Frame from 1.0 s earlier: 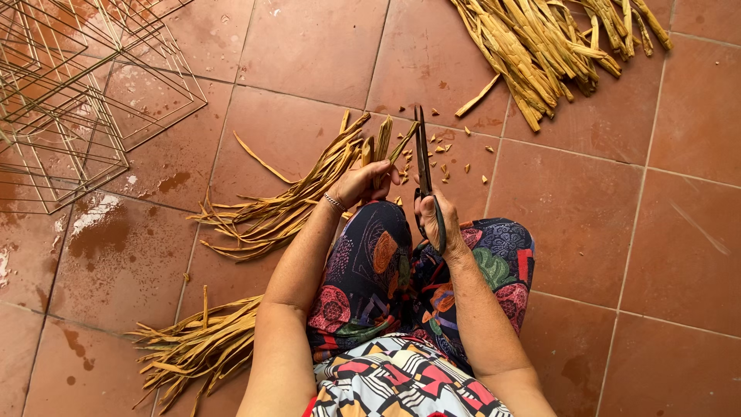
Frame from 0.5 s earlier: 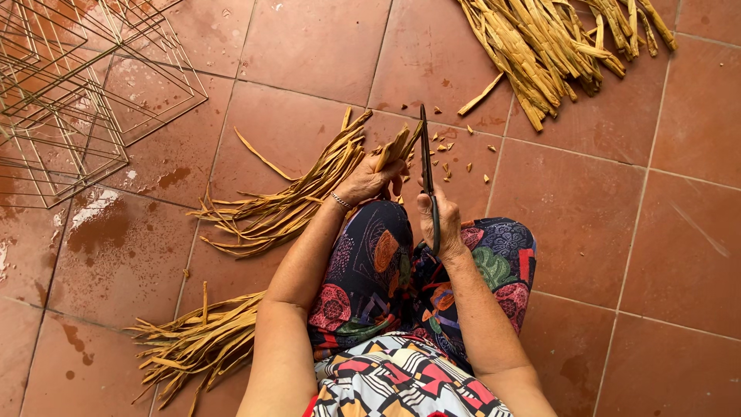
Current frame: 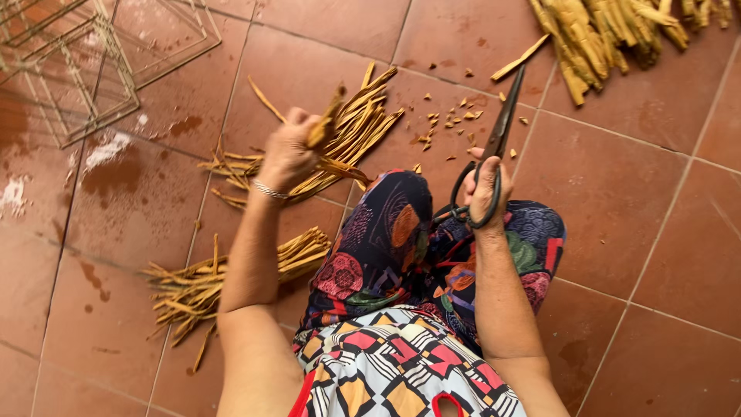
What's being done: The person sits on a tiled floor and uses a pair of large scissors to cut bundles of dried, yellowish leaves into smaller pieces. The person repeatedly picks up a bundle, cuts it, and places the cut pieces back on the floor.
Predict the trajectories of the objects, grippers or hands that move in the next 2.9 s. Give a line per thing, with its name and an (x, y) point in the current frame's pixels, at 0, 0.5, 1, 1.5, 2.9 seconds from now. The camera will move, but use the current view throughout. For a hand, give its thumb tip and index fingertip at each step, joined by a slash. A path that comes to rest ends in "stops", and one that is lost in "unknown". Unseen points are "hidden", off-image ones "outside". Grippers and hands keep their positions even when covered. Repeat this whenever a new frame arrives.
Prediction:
large black scissors: (492, 156) (479, 154) (465, 141) (458, 149) (439, 172)
small bundle of dried yellow leaves: (321, 133) (281, 147) (349, 172) (361, 150) (384, 152)
left hand: (319, 141)/(327, 130) (283, 142)/(291, 117) (363, 171)/(364, 162) (376, 157)/(375, 147) (397, 150)/(398, 153)
right hand: (495, 161)/(471, 156) (480, 156)/(464, 156) (466, 145)/(453, 148) (458, 151)/(448, 157) (431, 178)/(433, 185)

